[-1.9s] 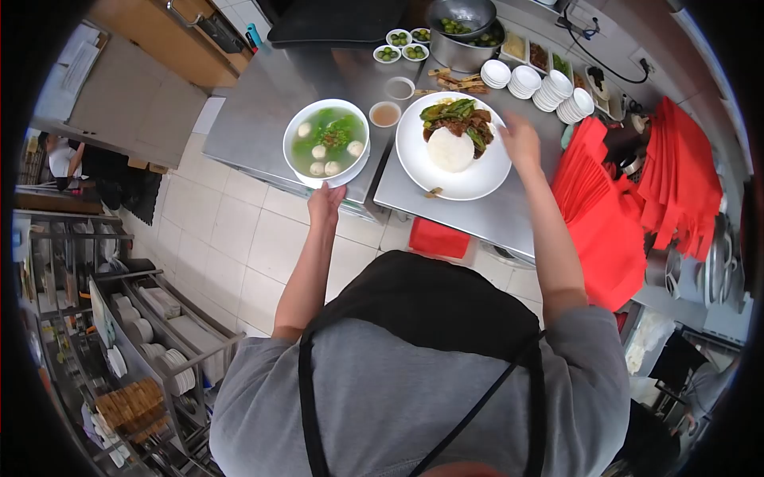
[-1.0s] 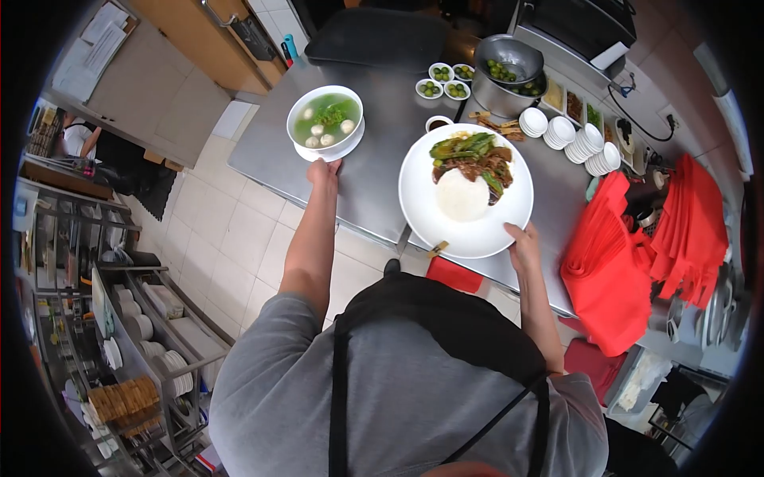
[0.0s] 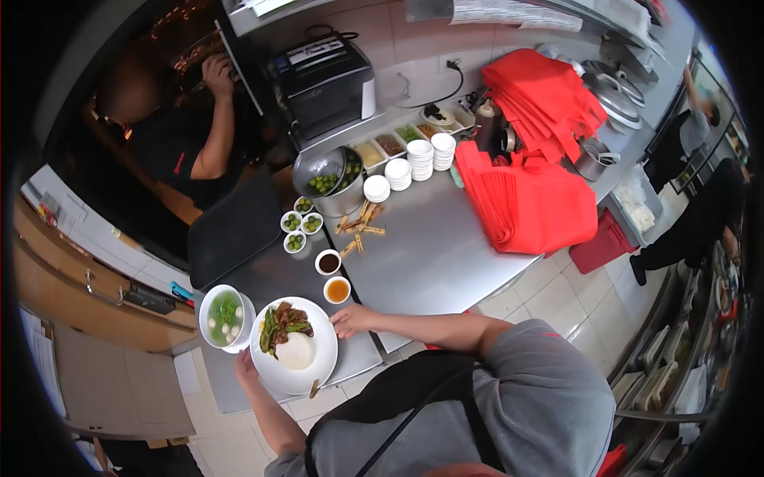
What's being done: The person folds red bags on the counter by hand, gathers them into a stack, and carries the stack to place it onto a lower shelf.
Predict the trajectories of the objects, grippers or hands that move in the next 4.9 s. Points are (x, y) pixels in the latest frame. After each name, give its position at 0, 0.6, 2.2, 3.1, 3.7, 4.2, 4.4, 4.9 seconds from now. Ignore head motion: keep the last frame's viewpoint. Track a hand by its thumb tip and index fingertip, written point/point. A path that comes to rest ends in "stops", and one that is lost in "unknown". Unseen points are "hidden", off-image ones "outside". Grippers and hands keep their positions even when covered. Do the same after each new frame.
left hand: (238, 349)/(244, 344) (298, 262)/(293, 257) unknown
right hand: (334, 327)/(329, 324) (513, 38)/(507, 31) unknown

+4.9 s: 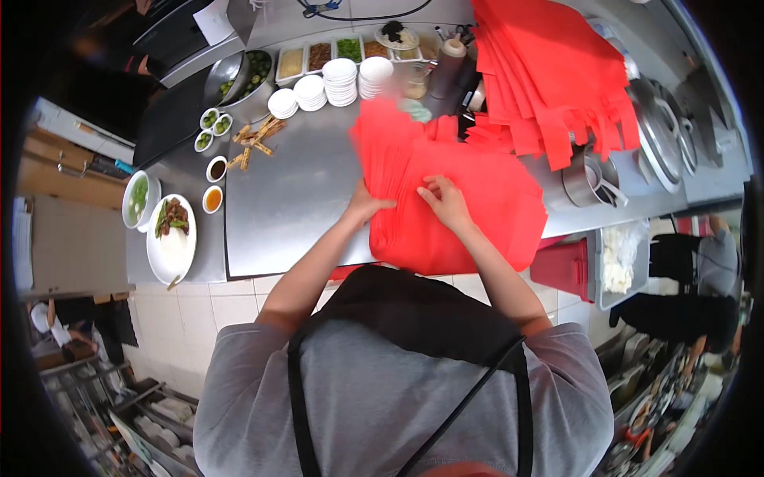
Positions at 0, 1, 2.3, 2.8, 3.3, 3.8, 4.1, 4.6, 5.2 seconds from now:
left hand: (395, 202)/(373, 177) (385, 150)/(385, 148) (381, 140)/(388, 145) (357, 149)/(360, 148) (378, 138)/(378, 117) (395, 140)/(393, 135) (395, 139)/(396, 138) (396, 142)/(394, 137) (380, 137)/(382, 140)
right hand: (420, 192)/(426, 182) (398, 148)/(424, 116) (387, 138)/(402, 137) (408, 137)/(413, 139) (408, 136)/(409, 133) (406, 135)/(417, 134) (407, 134)/(411, 131) stops

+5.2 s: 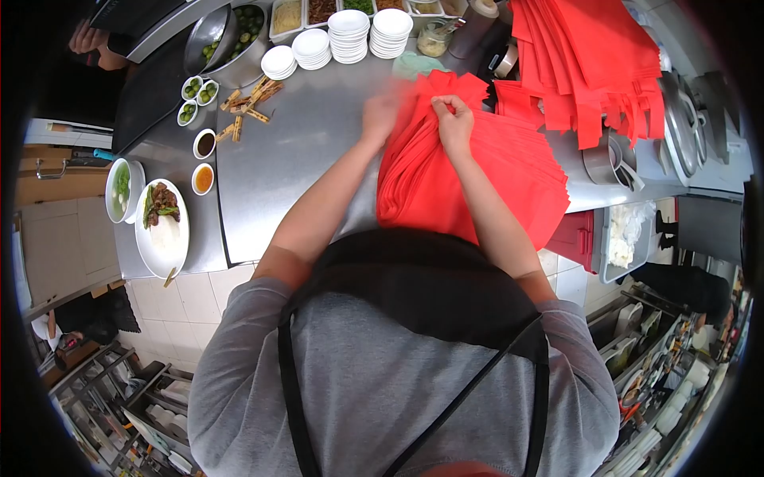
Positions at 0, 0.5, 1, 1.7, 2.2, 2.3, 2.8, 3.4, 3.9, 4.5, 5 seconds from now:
left hand: (398, 100)/(399, 103) (418, 106)/(413, 99) (415, 103)/(414, 101) (412, 101)/(414, 101) (391, 104)/(392, 106) (377, 107)/(377, 110) (417, 104)/(412, 99) (425, 110)/(415, 99) (426, 110)/(417, 100) (402, 100)/(398, 99) (392, 98)/(388, 103)

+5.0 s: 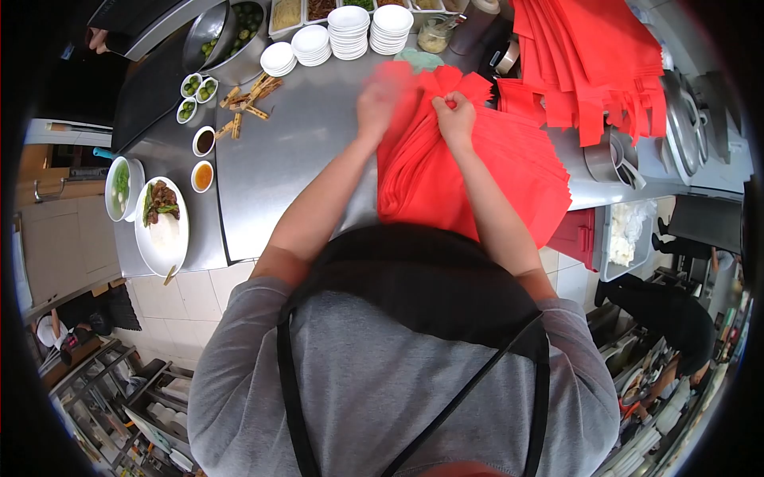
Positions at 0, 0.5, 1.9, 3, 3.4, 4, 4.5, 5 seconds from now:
left hand: (392, 94)/(388, 100) (426, 103)/(420, 91) (403, 95)/(401, 91) (426, 115)/(427, 109) (430, 113)/(426, 105) (431, 110)/(427, 105) stops

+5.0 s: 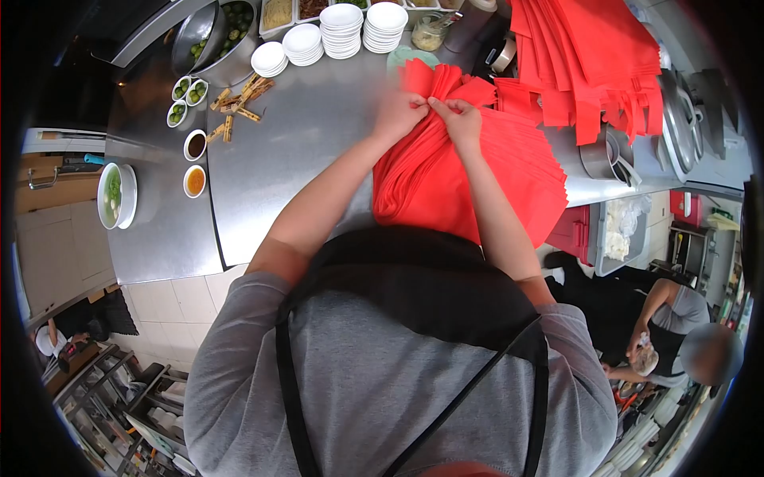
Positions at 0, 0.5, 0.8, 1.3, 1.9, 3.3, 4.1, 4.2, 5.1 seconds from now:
left hand: (424, 107)/(425, 102) (370, 100)/(369, 107) (366, 99)/(362, 106) (421, 98)/(419, 90) (428, 100)/(423, 94) (400, 88)/(402, 66) (423, 94)/(422, 86) (424, 98)/(422, 93) (423, 96)/(423, 97)
right hand: (435, 103)/(443, 112) (452, 108)/(458, 121) (457, 109)/(462, 122) (442, 100)/(446, 112) (439, 98)/(438, 103) (442, 99)/(442, 109) (441, 95)/(435, 100) stops

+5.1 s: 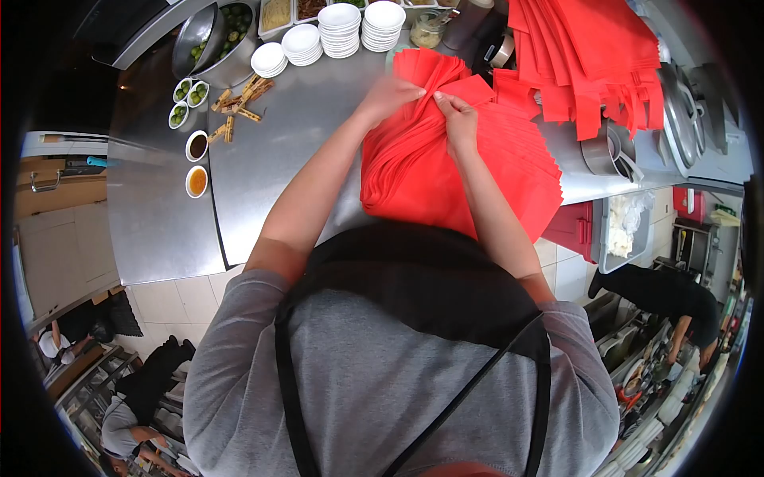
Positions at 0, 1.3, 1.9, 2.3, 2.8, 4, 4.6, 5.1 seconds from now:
left hand: (422, 94)/(422, 94) (402, 89)/(417, 59) (431, 101)/(423, 89) (412, 82)/(414, 72) (431, 99)/(426, 89) (383, 86)/(385, 88) (430, 103)/(422, 92) (430, 102)/(424, 93)
right hand: (437, 94)/(434, 94) (439, 91)/(435, 95) (438, 92)/(433, 90) (439, 93)/(436, 92) (436, 93)/(433, 91) (447, 97)/(450, 104) (441, 91)/(437, 97) (444, 89)/(438, 100)

